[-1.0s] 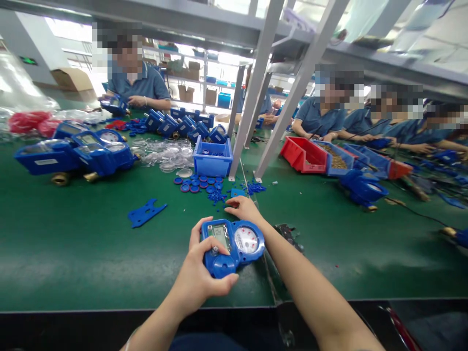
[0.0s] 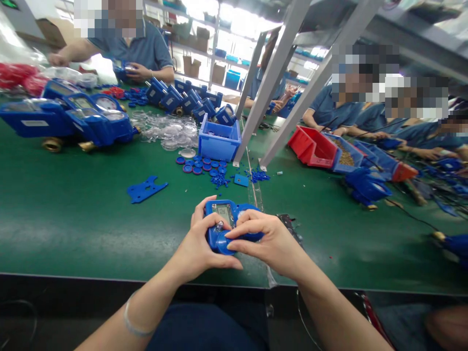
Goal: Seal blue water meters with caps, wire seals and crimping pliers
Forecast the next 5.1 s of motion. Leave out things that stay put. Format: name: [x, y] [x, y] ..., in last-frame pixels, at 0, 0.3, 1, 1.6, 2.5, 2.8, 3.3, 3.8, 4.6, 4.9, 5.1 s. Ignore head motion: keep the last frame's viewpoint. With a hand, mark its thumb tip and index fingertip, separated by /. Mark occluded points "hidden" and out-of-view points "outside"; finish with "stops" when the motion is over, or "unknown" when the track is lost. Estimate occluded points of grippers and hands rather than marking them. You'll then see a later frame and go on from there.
blue water meter: [228, 223] [228, 223] [228, 223] [234, 222] [232, 225] [233, 225] [234, 224] [235, 226] [229, 254] [229, 249] [229, 249]
green-handled crimping pliers: [290, 226] [290, 226] [290, 226] [291, 244] [272, 252] [262, 255] [262, 255] [310, 229] hidden hidden hidden
left hand: [243, 267]/[229, 232] [243, 268]/[228, 233] [242, 264]/[227, 233] [241, 255]/[226, 227] [235, 260]/[227, 234] [235, 261]/[226, 234] [234, 258]/[226, 233] [244, 268]/[228, 234] [226, 289]/[215, 272] [223, 284]/[215, 272] [224, 285]/[214, 270]
right hand: [227, 247]/[224, 237] [226, 237]/[226, 236] [221, 240]/[236, 239] [279, 228]/[278, 224] [295, 273]/[287, 255] [288, 283]/[278, 264] [291, 281]/[281, 265] [315, 246]/[311, 252] [274, 182]/[274, 184] [271, 178]/[273, 182] [271, 178]/[272, 182]

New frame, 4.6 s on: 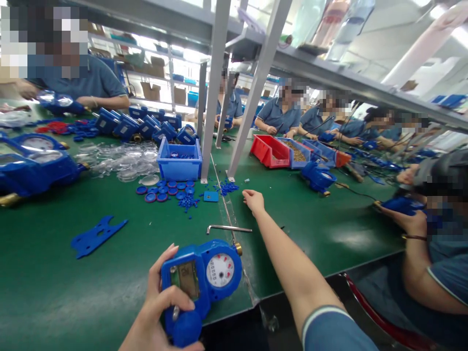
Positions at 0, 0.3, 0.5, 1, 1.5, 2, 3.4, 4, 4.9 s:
blue water meter: [200, 285] [199, 278] [199, 279] [200, 281] [197, 278] [198, 274] [198, 275] [199, 282] [199, 281]
small blue sealing cap: hidden hidden hidden [214, 230] [206, 250] [206, 242] [201, 243] hidden hidden
left hand: [200, 330]/[186, 313] [195, 325]/[184, 313] [196, 326]/[184, 311] [195, 329]/[184, 309] [194, 327]/[185, 306] [194, 318]/[185, 300] [189, 315]/[185, 302] [193, 315]/[184, 291] [193, 315]/[185, 292]
right hand: [242, 191]/[243, 192] [239, 187]/[242, 190] [239, 187]/[241, 191] [214, 226]/[216, 228] [207, 247]/[207, 251] [205, 243]/[207, 240] [202, 245]/[197, 246] [233, 191]/[234, 192] [239, 196]/[240, 197]

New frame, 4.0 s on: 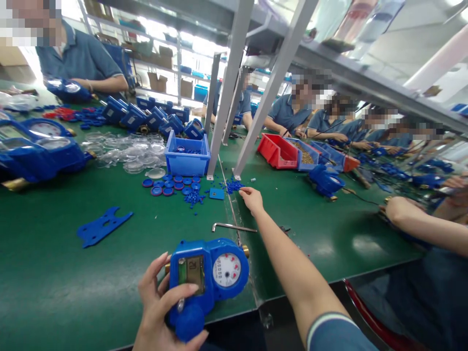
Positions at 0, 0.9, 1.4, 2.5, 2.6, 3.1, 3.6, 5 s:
small blue sealing cap: hidden hidden [239, 193] [191, 229] [181, 237] [179, 241] stops
left hand: [198, 314]/[190, 290] [199, 314]/[191, 290] [199, 315]/[191, 290] [202, 322]/[195, 289] [203, 324]/[195, 290] [205, 326]/[195, 289] [203, 323]/[195, 290] [202, 331]/[196, 302]
right hand: [239, 190]/[240, 190] [245, 195]/[245, 196] [238, 193]/[241, 195] [191, 227]/[194, 229] [180, 237]/[184, 240] [178, 241]/[183, 241] [178, 240]/[180, 239] [183, 243]/[180, 247]

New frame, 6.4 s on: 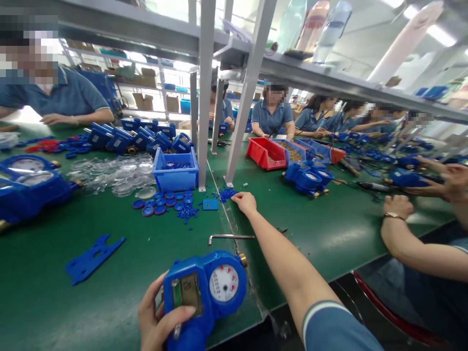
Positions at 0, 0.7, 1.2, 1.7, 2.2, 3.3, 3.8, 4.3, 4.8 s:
blue water meter: [202, 292] [201, 269] [200, 264] [201, 264] [203, 263] stops
small blue sealing cap: hidden hidden hidden hidden hidden hidden [231, 217] [231, 219] [237, 271]
left hand: [199, 333]/[190, 312] [202, 297]/[190, 273] [201, 288]/[190, 266] [201, 288]/[189, 266] [199, 291]/[188, 265] [199, 286]/[190, 266] [202, 286]/[190, 266] [181, 291]/[187, 255] [203, 303]/[195, 270]
right hand: [231, 197]/[233, 199] [221, 286]/[223, 285] [219, 276]/[221, 276] [220, 279]/[218, 276] [221, 295]/[215, 280] [229, 198]/[231, 199] [231, 218]/[234, 219] [233, 220]/[233, 218] [235, 271]/[236, 270]

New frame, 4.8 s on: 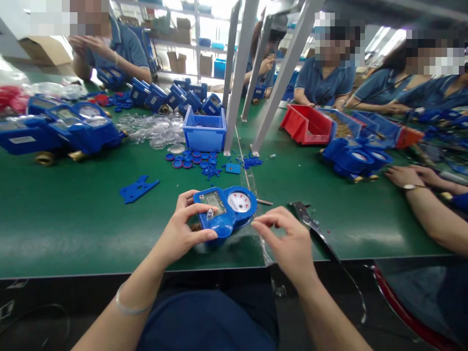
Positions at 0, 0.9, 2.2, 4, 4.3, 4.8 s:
blue water meter: [224, 210] [224, 210] [226, 209] [204, 222] stops
left hand: [219, 234]/[215, 213] [228, 234]/[219, 213] [227, 236]/[218, 215] [189, 150]/[184, 146] [183, 148]/[178, 145] [227, 182]/[221, 168]
right hand: [251, 221]/[252, 221] [219, 246]/[222, 252] [214, 244]/[211, 256] [220, 244]/[220, 228] [223, 239]/[222, 221] [226, 200]/[242, 171]

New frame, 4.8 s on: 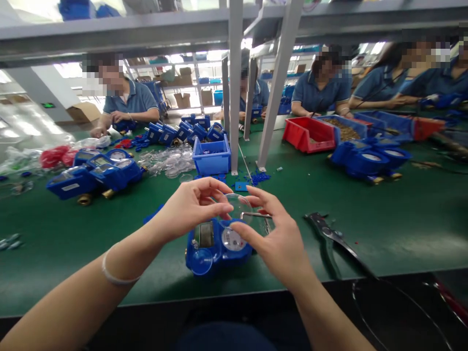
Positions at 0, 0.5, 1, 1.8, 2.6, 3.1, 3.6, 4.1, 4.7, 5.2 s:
green-handled crimping pliers: [331, 237] [331, 237] [331, 237] [333, 241] [308, 235] [247, 264] [241, 265] [241, 260] [312, 245] [316, 247]
clear round dial cover: [237, 209] [236, 235] stops
left hand: [233, 205]/[228, 192] [224, 209]/[222, 204] [231, 213]/[233, 208] [233, 239]/[238, 233] [233, 241]/[239, 234] [231, 239]/[240, 232] [232, 241]/[239, 233] [230, 239]/[238, 232] [201, 231]/[205, 199] [215, 279]/[200, 220]
right hand: [235, 221]/[247, 192] [226, 230]/[237, 214] [229, 235]/[242, 222] [341, 250]/[348, 238] [311, 257]/[309, 243] [270, 293]/[256, 270] [268, 296]/[258, 269] [267, 292]/[257, 271] [324, 245]/[331, 252] [226, 262]/[228, 219]

